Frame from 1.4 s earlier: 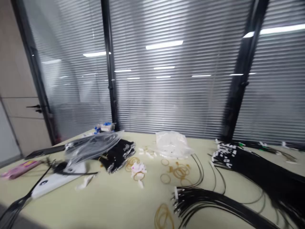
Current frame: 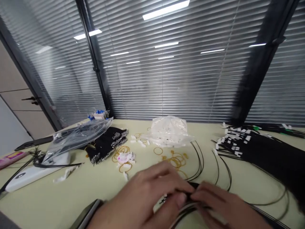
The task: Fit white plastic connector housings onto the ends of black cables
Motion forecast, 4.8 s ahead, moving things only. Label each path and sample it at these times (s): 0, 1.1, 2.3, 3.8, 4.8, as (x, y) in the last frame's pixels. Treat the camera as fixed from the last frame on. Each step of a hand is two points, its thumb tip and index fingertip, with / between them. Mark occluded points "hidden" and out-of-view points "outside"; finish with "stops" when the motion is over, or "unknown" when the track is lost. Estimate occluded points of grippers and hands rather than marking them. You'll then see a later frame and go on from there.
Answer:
black cable set with white connector: (193, 188) (215, 189) (194, 121) (195, 137) hidden
left hand: (184, 203)/(192, 198) (164, 181)/(161, 183) (184, 95)/(182, 99) (147, 144)/(148, 146) (189, 123)/(186, 119)

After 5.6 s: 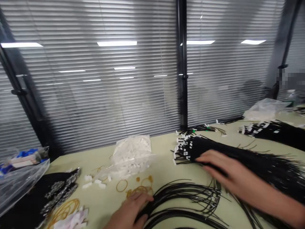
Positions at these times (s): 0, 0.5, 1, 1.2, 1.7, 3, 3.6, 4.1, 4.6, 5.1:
white connector housing: hidden hidden hidden (84, 221) outside outside outside outside outside outside
left hand: (148, 218)/(156, 202) outside outside outside outside/(99, 227) outside/(128, 225) outside outside/(128, 228) outside outside
right hand: (206, 168)/(198, 161) (165, 193)/(169, 202) outside (81, 228)/(89, 225) outside/(108, 228) (137, 223)/outside (138, 228)/outside outside stops

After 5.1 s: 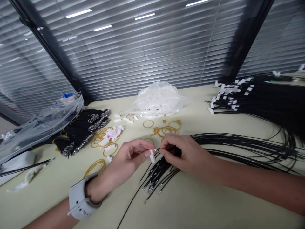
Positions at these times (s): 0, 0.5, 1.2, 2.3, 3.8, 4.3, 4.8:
white connector housing: (152, 156) (154, 158) (155, 161) (154, 152) (155, 153) (150, 150) (146, 146)
black cable with metal terminal: (214, 135) (217, 134) (209, 135) (208, 133) (201, 136) (199, 134) (193, 133)
left hand: (155, 151)/(155, 149) (157, 153)/(157, 152) (157, 157)/(160, 153) (159, 152)/(156, 150) (160, 153)/(160, 152) (154, 150)/(154, 145) (150, 146)/(151, 142)
right hand: (165, 151)/(165, 154) (165, 154)/(165, 157) (162, 153)/(163, 159) (163, 147)/(164, 152) (166, 147)/(164, 153) (179, 156)/(172, 159) (168, 146)/(170, 150)

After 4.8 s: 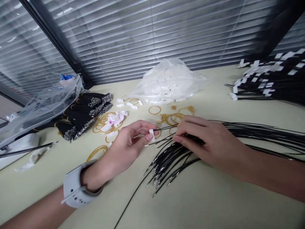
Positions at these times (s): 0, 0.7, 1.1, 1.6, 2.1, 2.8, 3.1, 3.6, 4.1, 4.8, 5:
white connector housing: (152, 135) (150, 138) (150, 139) (150, 140) (151, 143) (150, 143) (150, 143) (151, 143) (152, 144) (159, 149) (157, 149)
black cable with metal terminal: (214, 122) (225, 124) (224, 124) (220, 124) (218, 124) (218, 123) (218, 123) (218, 123) (221, 123) (222, 125) (224, 125)
black cable with metal terminal: (224, 131) (226, 133) (224, 132) (221, 135) (218, 141) (213, 146) (214, 146) (213, 147) (216, 148) (222, 139) (224, 138)
left hand: (157, 135)/(157, 130) (154, 138)/(156, 132) (155, 138)/(156, 133) (154, 139)/(157, 133) (155, 141)/(158, 136) (154, 141)/(158, 136) (155, 141)/(158, 136) (155, 141)/(158, 136) (156, 143)/(159, 139) (163, 148)/(170, 141) (162, 148)/(167, 142)
right hand: (178, 136)/(180, 141) (185, 134)/(186, 139) (184, 135)/(184, 139) (187, 141)/(184, 144) (189, 142)/(187, 146) (188, 143)/(186, 148) (188, 142)/(188, 147) (188, 144)/(187, 148) (188, 145)/(185, 149) (171, 149)/(173, 155) (174, 146)/(174, 151)

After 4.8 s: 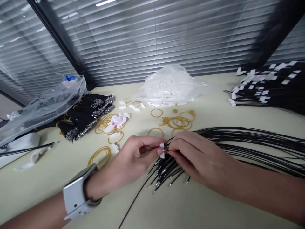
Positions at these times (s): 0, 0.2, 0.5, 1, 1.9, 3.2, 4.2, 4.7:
white connector housing: (162, 151) (161, 150) (161, 152) (163, 155) (162, 155) (151, 137) (147, 139) (140, 133)
black cable with metal terminal: (224, 128) (226, 128) (228, 127) (232, 128) (234, 129) (235, 129) (224, 125) (190, 118)
black cable with metal terminal: (224, 141) (226, 141) (228, 141) (231, 142) (233, 141) (235, 132) (224, 128) (190, 120)
black cable with metal terminal: hidden hidden (148, 182) (148, 182) (148, 182) (177, 146) (192, 137) (194, 129)
left hand: (167, 149)/(173, 143) (166, 150)/(170, 144) (167, 153)/(171, 145) (168, 153)/(177, 149) (167, 155)/(175, 149) (158, 139)/(157, 133) (154, 139)/(153, 133) (145, 134)/(145, 126)
right hand: (175, 150)/(176, 156) (177, 147)/(177, 152) (177, 148)/(176, 154) (175, 153)/(176, 158) (176, 154)/(174, 158) (177, 144)/(176, 152) (180, 136)/(178, 143) (194, 129)/(193, 131)

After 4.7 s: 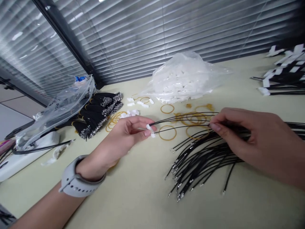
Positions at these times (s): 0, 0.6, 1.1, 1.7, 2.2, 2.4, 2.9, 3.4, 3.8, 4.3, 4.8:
white connector housing: (151, 131) (151, 130) (151, 132) (153, 134) (157, 137) (159, 138) (177, 152) (180, 157) (182, 160) (176, 148) (180, 151)
black cable with metal terminal: (210, 113) (207, 114) (211, 114) (210, 116) (239, 118) (244, 119) (270, 121) (270, 124) (279, 123) (268, 121) (280, 122)
black cable with metal terminal: (210, 116) (207, 118) (211, 118) (210, 118) (239, 121) (244, 122) (269, 127) (269, 130) (278, 130) (267, 127) (279, 127)
black cable with metal terminal: (214, 126) (213, 123) (213, 124) (214, 124) (233, 141) (239, 145) (275, 148) (274, 152) (284, 151) (271, 145) (285, 147)
left hand: (156, 132)/(155, 123) (156, 132)/(155, 123) (157, 132)/(156, 124) (157, 135)/(157, 127) (163, 138)/(162, 129) (167, 138)/(164, 131) (185, 153)/(183, 143) (188, 158)/(190, 148) (188, 160)/(189, 150) (182, 151)/(180, 139) (190, 155)/(187, 157)
right hand: (214, 125)/(213, 128) (215, 124)/(216, 122) (218, 123)/(215, 124) (216, 126)/(211, 127) (203, 141)/(200, 134) (207, 144)/(211, 147) (191, 156)/(194, 160) (199, 160)/(195, 168) (201, 160)/(193, 168) (194, 151)/(190, 153) (199, 151)/(199, 157)

